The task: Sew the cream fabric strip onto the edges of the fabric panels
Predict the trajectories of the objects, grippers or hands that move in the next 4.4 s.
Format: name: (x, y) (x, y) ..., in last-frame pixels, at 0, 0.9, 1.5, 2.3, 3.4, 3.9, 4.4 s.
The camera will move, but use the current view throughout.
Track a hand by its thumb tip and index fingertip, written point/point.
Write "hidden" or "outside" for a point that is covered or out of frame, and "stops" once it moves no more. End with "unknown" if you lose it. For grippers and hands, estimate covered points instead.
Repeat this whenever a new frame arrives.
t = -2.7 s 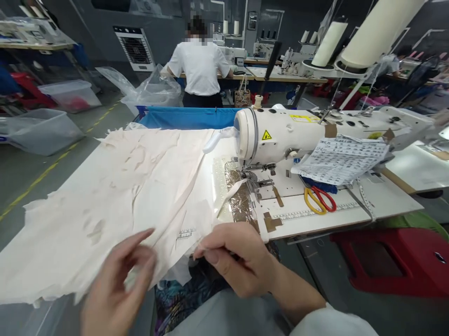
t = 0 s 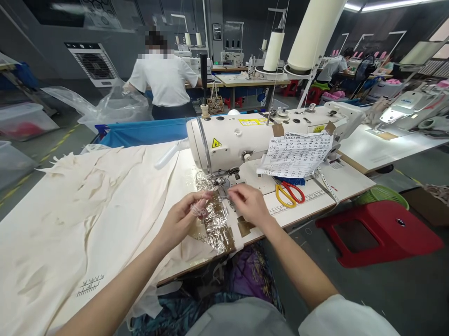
red and yellow scissors: (288, 192) (283, 198) (226, 198) (175, 227) hidden hidden (266, 194)
cream fabric panel: (151, 229) (151, 229) (151, 229) (151, 229) (151, 229) (151, 229) (103, 280)
wad of loose white thread: (199, 207) (167, 197) (145, 190) (18, 214) hidden hidden hidden
left hand: (210, 204)/(214, 202) (162, 195)/(162, 203) (145, 187)/(145, 197) (12, 214)/(34, 222) outside outside outside/(96, 326)
right hand: (231, 191)/(226, 193) (284, 203)/(286, 201) (230, 198)/(235, 195) (180, 229)/(190, 227) unknown

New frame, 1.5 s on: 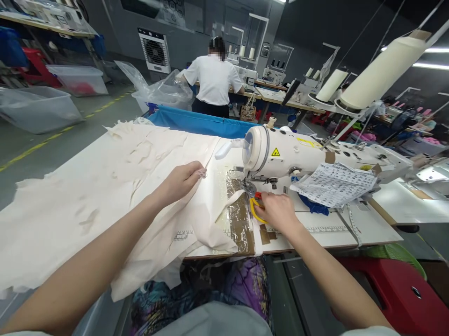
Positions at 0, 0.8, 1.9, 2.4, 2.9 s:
red and yellow scissors: (256, 203) (208, 213) hidden hidden (296, 212)
cream fabric panel: (175, 224) (175, 224) (175, 224) (175, 224) (165, 234)
wad of loose white thread: (202, 173) (142, 163) hidden hidden hidden
left hand: (204, 171)/(199, 179) (144, 162)/(143, 172) outside outside (102, 289)/(118, 276)
right hand: (259, 204)/(264, 203) (212, 217)/(220, 218) unknown

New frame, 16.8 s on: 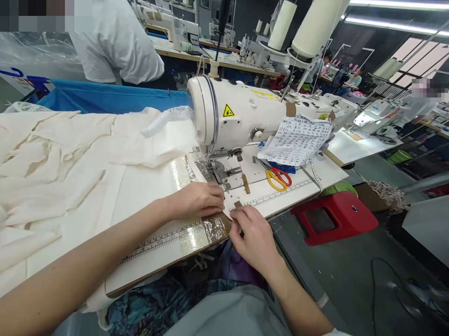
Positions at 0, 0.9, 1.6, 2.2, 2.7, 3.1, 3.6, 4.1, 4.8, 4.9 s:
narrow cream fabric strip: (226, 211) (226, 212) (227, 210) (226, 207) (224, 203) (224, 205) (225, 199) (227, 192) (222, 193) (222, 192)
left hand: (223, 208)/(223, 211) (224, 208)/(217, 212) (224, 206)/(221, 209) (219, 205)/(218, 206) (222, 203)/(218, 206) (217, 205)/(216, 206) (215, 195)/(215, 197) (222, 188)/(217, 191) (218, 189)/(213, 192) (217, 188)/(213, 191)
right hand: (236, 221)/(228, 219) (237, 221)/(229, 219) (228, 212)/(228, 214) (230, 210)/(227, 209) (229, 206)/(228, 209) (231, 211)/(229, 212) (232, 205)/(231, 207) (231, 197)/(231, 199) stops

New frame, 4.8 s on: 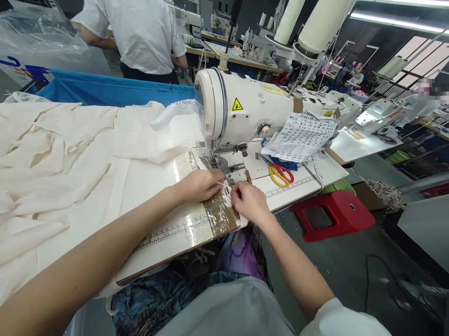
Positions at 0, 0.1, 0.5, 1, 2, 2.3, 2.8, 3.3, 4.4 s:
narrow cream fabric strip: (226, 188) (226, 187) (223, 184) (221, 182) (217, 177) (217, 177) (216, 173) stops
left hand: (222, 184)/(217, 187) (221, 183)/(217, 186) (220, 182)/(215, 184) (218, 173)/(215, 177) (211, 163)/(210, 165) (209, 162)/(210, 163) (208, 166)/(208, 168) (206, 158)/(204, 163) (204, 149)/(206, 152)
right hand: (235, 192)/(232, 194) (235, 191)/(233, 194) (233, 192)/(229, 190) (231, 193)/(225, 186) (231, 190)/(225, 183) (232, 190)/(227, 187) (225, 184)/(224, 185) stops

